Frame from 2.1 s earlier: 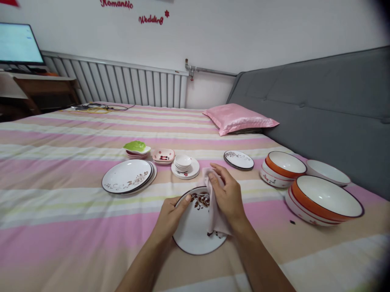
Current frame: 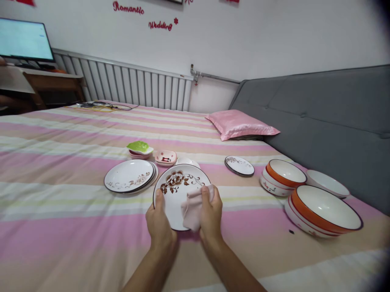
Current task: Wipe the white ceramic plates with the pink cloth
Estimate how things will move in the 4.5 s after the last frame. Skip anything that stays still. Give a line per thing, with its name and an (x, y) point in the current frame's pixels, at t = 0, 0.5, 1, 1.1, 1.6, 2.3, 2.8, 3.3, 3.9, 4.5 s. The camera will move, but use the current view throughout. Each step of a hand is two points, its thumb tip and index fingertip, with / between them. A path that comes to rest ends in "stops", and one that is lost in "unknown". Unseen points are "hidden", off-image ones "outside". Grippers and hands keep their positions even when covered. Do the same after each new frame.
white plate with brown flower pattern: (182, 197) (200, 195) (198, 220) (194, 213) (182, 196) (193, 216) (190, 206) (184, 200) (196, 199) (192, 212)
pink cloth: (194, 208) (218, 200) (213, 210) (211, 206) (198, 204) (210, 207) (207, 204) (202, 204) (213, 201) (208, 207)
left hand: (162, 191)/(167, 189) (179, 188)/(188, 185) (188, 194)/(192, 197) (184, 191)/(186, 193) (167, 190)/(169, 186) (185, 192)/(189, 195) (179, 188)/(181, 190) (169, 188)/(173, 186) (171, 185)/(183, 182) (181, 191)/(185, 193)
right hand: (207, 187)/(202, 189) (220, 175)/(218, 178) (205, 188)/(201, 188) (205, 184)/(202, 184) (204, 183)/(203, 182) (204, 187)/(202, 186) (206, 183)/(204, 183) (206, 181)/(204, 182) (213, 178)/(212, 181) (204, 184)/(201, 183)

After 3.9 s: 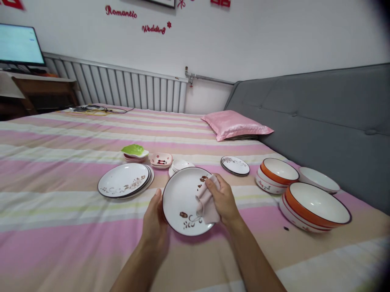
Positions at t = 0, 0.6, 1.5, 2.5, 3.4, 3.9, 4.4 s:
white plate with brown flower pattern: (191, 201) (187, 215) (190, 201) (177, 203) (184, 219) (173, 200) (172, 195)
pink cloth: (208, 203) (203, 209) (208, 203) (195, 207) (200, 214) (192, 207) (189, 205)
left hand: (165, 188)/(177, 185) (176, 194)/(180, 196) (169, 190)/(179, 188) (162, 191)/(164, 189) (177, 199)/(178, 207) (156, 191)/(158, 188) (154, 191)/(158, 183)
right hand: (207, 180)/(207, 183) (199, 186)/(196, 185) (208, 180)/(208, 183) (196, 185)/(196, 185) (197, 193)/(195, 194) (195, 188)/(195, 182) (193, 189)/(196, 182)

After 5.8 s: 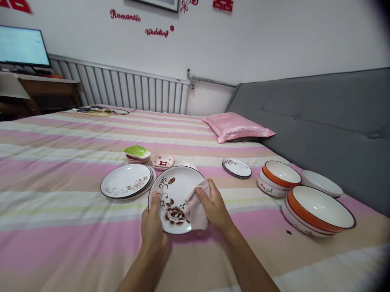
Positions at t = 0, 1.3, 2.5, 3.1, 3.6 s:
white plate with brown flower pattern: (178, 200) (177, 198) (177, 198) (179, 196) (214, 192)
pink cloth: (197, 208) (197, 208) (196, 208) (195, 207) (223, 195)
left hand: (160, 192)/(166, 187) (160, 192)/(165, 188) (159, 192)/(164, 189) (159, 193)/(165, 188) (204, 203)/(203, 223)
right hand: (198, 188)/(198, 186) (197, 187)/(197, 184) (197, 187)/(198, 186) (200, 185)/(199, 186) (225, 173)/(222, 178)

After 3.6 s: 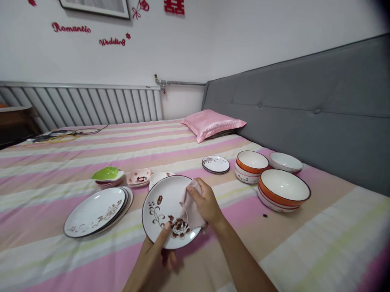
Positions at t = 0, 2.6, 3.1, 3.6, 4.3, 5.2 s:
white plate with brown flower pattern: (172, 213) (217, 158) (217, 163) stops
pink cloth: (192, 207) (223, 213) (224, 214) (225, 213) (226, 223) (228, 222)
white plate with pale floral pattern: (95, 212) (95, 212) (95, 212) (95, 212) (97, 212) (142, 251)
left hand: (174, 221)/(176, 243) (219, 158)/(218, 161) unknown
right hand: (190, 184)/(190, 188) (218, 196)/(218, 199) (218, 196)/(217, 199) (217, 197)/(215, 199) (216, 206)/(213, 206) (223, 206)/(220, 203)

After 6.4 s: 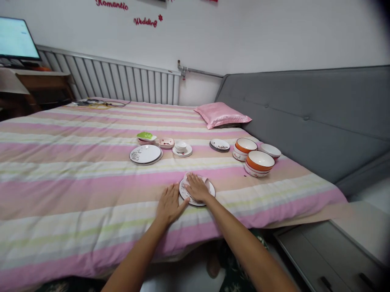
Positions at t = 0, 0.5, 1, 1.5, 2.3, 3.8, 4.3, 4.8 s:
pink cloth: (197, 191) (198, 206) (206, 194) (199, 193) (208, 188) (206, 192) (209, 199) (187, 173)
white plate with pale floral pattern: (197, 191) (196, 189) (197, 190) (195, 191) (196, 190) (196, 191) (195, 190) (175, 182)
left hand: (188, 200)/(180, 184) (187, 202)/(181, 183) (189, 202)/(182, 183) (189, 203)/(181, 185) (189, 203)/(181, 184) (190, 204)/(183, 186) (189, 204)/(182, 184) (170, 184)/(170, 180)
right hand: (185, 184)/(189, 175) (191, 210)/(185, 196) (196, 188)/(199, 179) (188, 194)/(184, 186) (198, 182)/(196, 174) (207, 182)/(213, 183) (210, 188)/(214, 189) (185, 173)/(183, 166)

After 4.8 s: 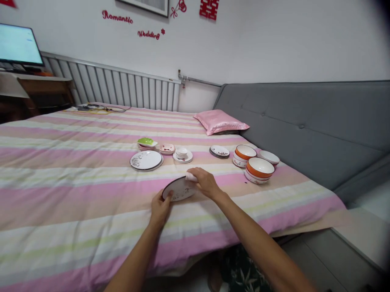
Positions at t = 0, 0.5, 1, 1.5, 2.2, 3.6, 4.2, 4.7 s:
pink cloth: (191, 179) (189, 181) (184, 187) (178, 188) (189, 184) (169, 193) (193, 180) (182, 186)
white plate with pale floral pattern: (180, 189) (178, 189) (177, 191) (175, 192) (178, 189) (182, 189) (180, 187) (170, 188)
left hand: (173, 191)/(173, 187) (173, 190)/(175, 186) (172, 192)/(176, 190) (172, 192)/(175, 189) (173, 190)/(175, 190) (172, 194)/(172, 195) (174, 190)/(176, 192) (161, 188)/(160, 187)
right hand: (190, 179)/(187, 172) (181, 183)/(179, 165) (165, 180)/(168, 178) (170, 192)/(166, 178) (181, 181)/(173, 178) (170, 192)/(166, 194) (186, 180)/(183, 181) (184, 174)/(184, 175)

